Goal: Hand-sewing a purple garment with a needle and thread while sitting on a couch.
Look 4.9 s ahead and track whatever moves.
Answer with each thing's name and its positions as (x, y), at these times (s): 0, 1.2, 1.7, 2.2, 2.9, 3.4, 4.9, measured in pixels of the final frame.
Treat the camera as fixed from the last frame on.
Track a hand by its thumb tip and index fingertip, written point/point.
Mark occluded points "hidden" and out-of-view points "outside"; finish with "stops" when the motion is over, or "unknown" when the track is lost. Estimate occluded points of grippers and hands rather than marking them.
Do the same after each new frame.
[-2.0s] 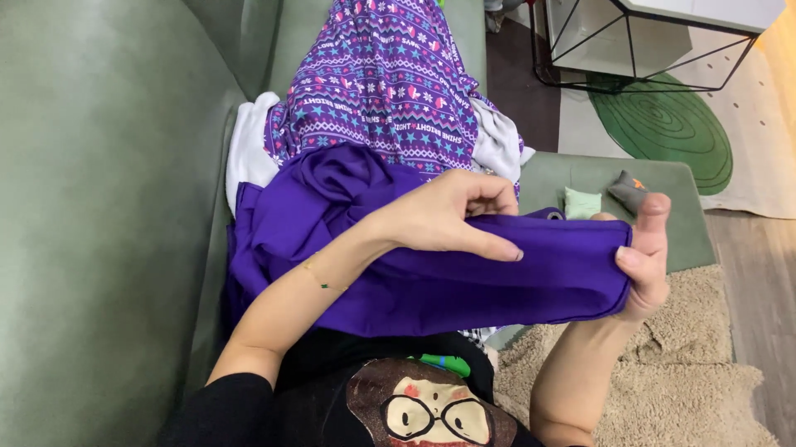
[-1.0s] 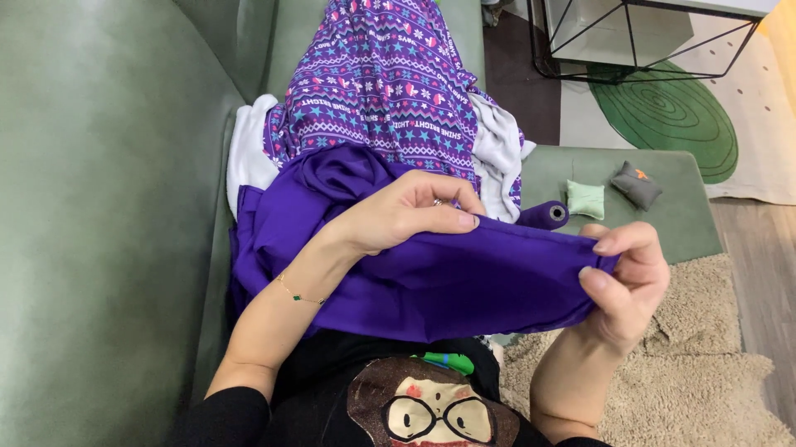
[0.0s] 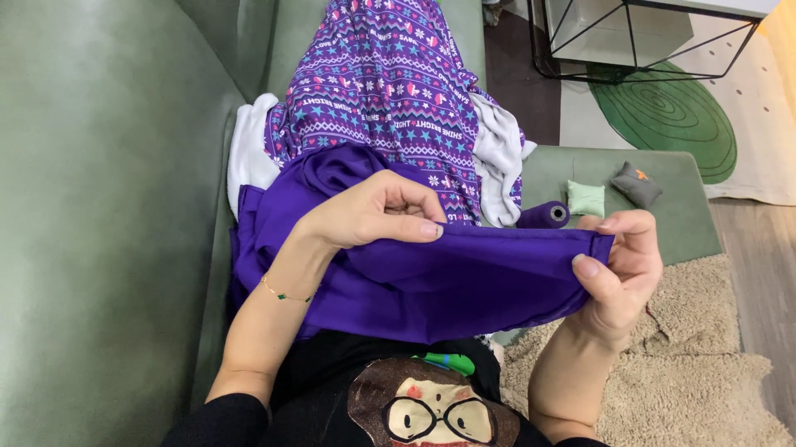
solid purple garment: (392, 261) (364, 231) (359, 232) (359, 233) (349, 232) stops
left hand: (438, 233)/(434, 239) (502, 231)/(503, 243) (487, 240)/(488, 262) (480, 235)/(483, 261) (480, 241)/(441, 280) (464, 235)/(431, 276) (469, 265)/(449, 288)
right hand: (581, 260)/(610, 233) (556, 222)/(561, 193) (551, 230)/(557, 201) (555, 236)/(561, 212) (481, 248)/(491, 243) (517, 234)/(505, 245) (488, 291)/(494, 289)

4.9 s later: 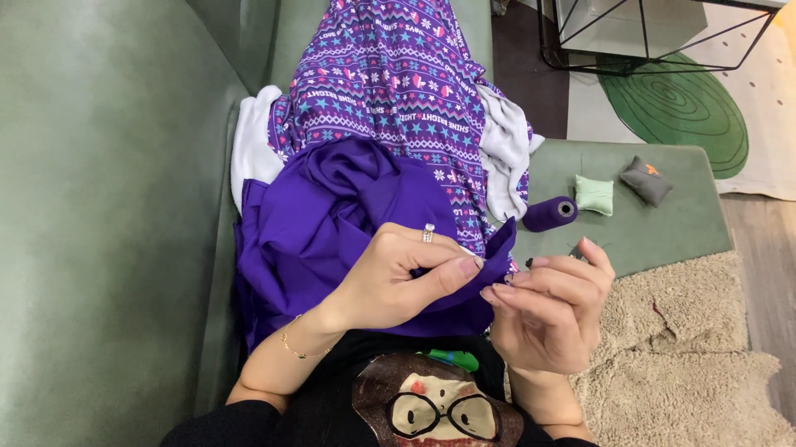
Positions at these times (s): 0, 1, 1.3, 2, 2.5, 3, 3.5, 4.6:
solid purple garment: (348, 233) (349, 234) (358, 234) (368, 235) (369, 235) (363, 239) (363, 239) (391, 277)
orange thread snips: (576, 252) (576, 252) (576, 252) (581, 261) (664, 245) (510, 260) (505, 260) hidden
left hand: (475, 265)/(454, 288) (468, 265)/(467, 283) (466, 249)/(415, 271) (454, 240)/(466, 254) (459, 232)/(460, 247) (466, 237)/(481, 255) (472, 242)/(482, 264) (456, 253)/(408, 254)
right hand: (494, 291)/(501, 289) (463, 305)/(473, 309) (686, 253)/(664, 262) (569, 263)/(595, 265) (660, 242)/(656, 238) (495, 257)/(507, 231) (497, 258)/(504, 236) (573, 263)/(573, 294)

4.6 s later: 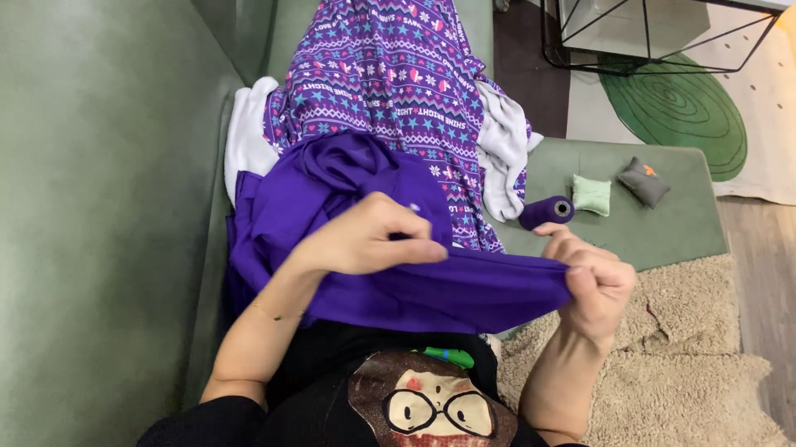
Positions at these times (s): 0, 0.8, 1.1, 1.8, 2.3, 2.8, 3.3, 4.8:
solid purple garment: (379, 276) (400, 255) (398, 252) (381, 251) (346, 258) (373, 241) (378, 238) (376, 250)
left hand: (446, 252)/(397, 253) (336, 220)/(305, 226) (292, 225)/(268, 216) (214, 173)/(226, 198) (323, 194)/(307, 221) (270, 165)/(254, 190) (270, 127)/(250, 149) (475, 185)/(439, 206)
right hand: (564, 265)/(564, 296) (682, 267)/(653, 299) (696, 262)/(664, 294) (605, 234)/(596, 238) (363, 229)/(359, 244) (480, 193)/(478, 212) (471, 205)/(474, 221) (477, 208)/(479, 222)

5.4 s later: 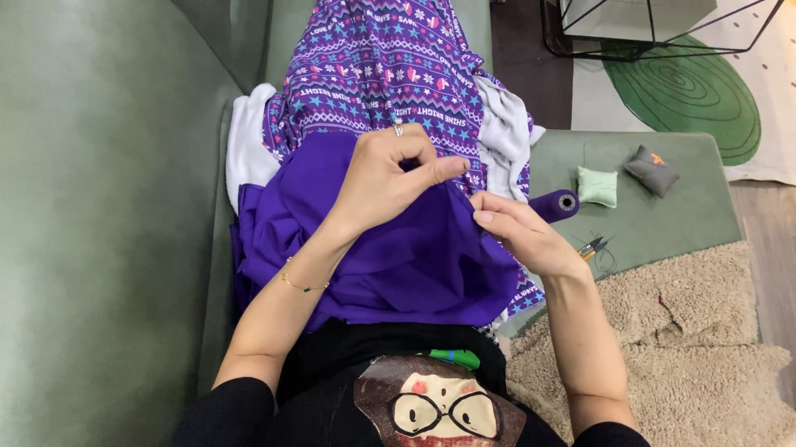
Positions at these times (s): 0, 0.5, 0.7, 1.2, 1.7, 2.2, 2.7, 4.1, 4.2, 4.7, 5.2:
left hand: (461, 158)/(424, 183) (424, 133)/(411, 167) (419, 140)/(416, 171) (410, 122)/(382, 167) (426, 152)/(409, 187) (409, 146)/(369, 180) (382, 123)/(342, 162) (314, 116)/(296, 153) (313, 117)/(295, 154) (300, 115)/(279, 146) (233, 111)/(208, 136)
right hand: (476, 213)/(472, 230) (472, 210)/(463, 220) (479, 203)/(470, 213) (523, 203)/(513, 222) (482, 206)/(443, 206) (430, 205)/(420, 209) (420, 202)/(410, 209) (483, 214)/(473, 221) (487, 211)/(477, 221) (499, 225)/(490, 232) (519, 225)/(514, 235)

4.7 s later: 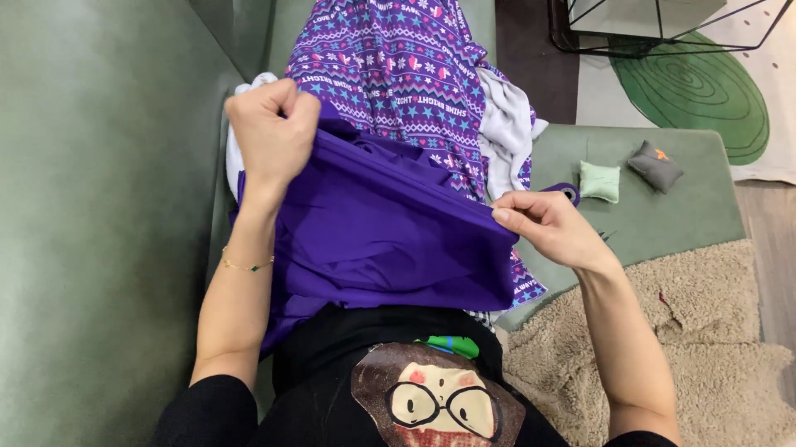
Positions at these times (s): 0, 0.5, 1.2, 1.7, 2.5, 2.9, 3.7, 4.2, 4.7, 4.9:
solid purple garment: (379, 230) (373, 221) (380, 221) (384, 221) (368, 214) (365, 213) (364, 213) (396, 232) (373, 212) (380, 217)
left hand: (300, 100)/(278, 130) (234, 96)/(208, 119) (227, 109)/(201, 126) (265, 100)/(253, 123) (494, 188)/(487, 210) (485, 183)/(477, 205) (483, 175)/(464, 196) (466, 166)/(444, 189) (450, 227)/(442, 231) (423, 243)/(420, 240)
right hand: (496, 214)/(488, 221) (517, 214)/(512, 225) (537, 191)/(514, 192) (558, 175)/(522, 173) (535, 191)/(519, 160) (557, 173)/(528, 153) (526, 210)/(524, 163) (546, 198)/(544, 140) (471, 219)/(463, 179) (468, 239)/(474, 253)

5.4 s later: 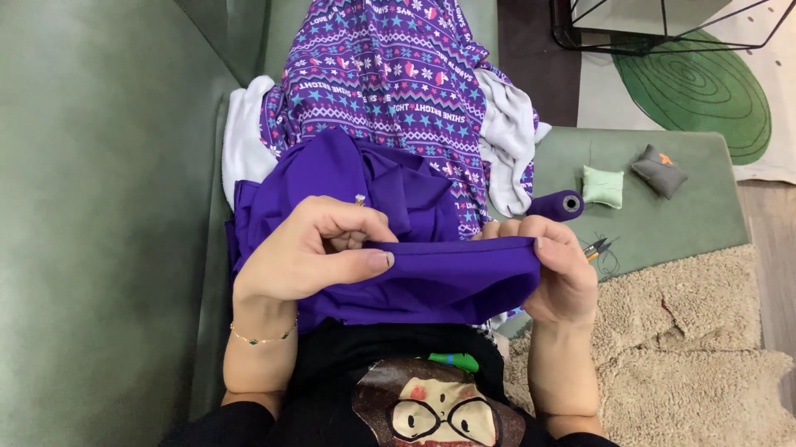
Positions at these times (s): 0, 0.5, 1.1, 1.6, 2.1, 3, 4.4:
solid purple garment: (398, 242) (392, 243) (380, 256) (356, 247) (383, 245) (372, 247) (336, 253)
left hand: (391, 261)/(399, 255) (383, 271)/(395, 263) (381, 248)/(382, 238) (343, 272)/(336, 298) (343, 222)/(322, 168) (331, 240)/(321, 180) (304, 177)/(292, 162)
right hand: (537, 241)/(535, 268) (550, 244)/(548, 271) (551, 257)/(544, 255) (571, 310)/(553, 303) (600, 190)/(618, 183) (607, 202)/(588, 242) (377, 264)/(372, 239)

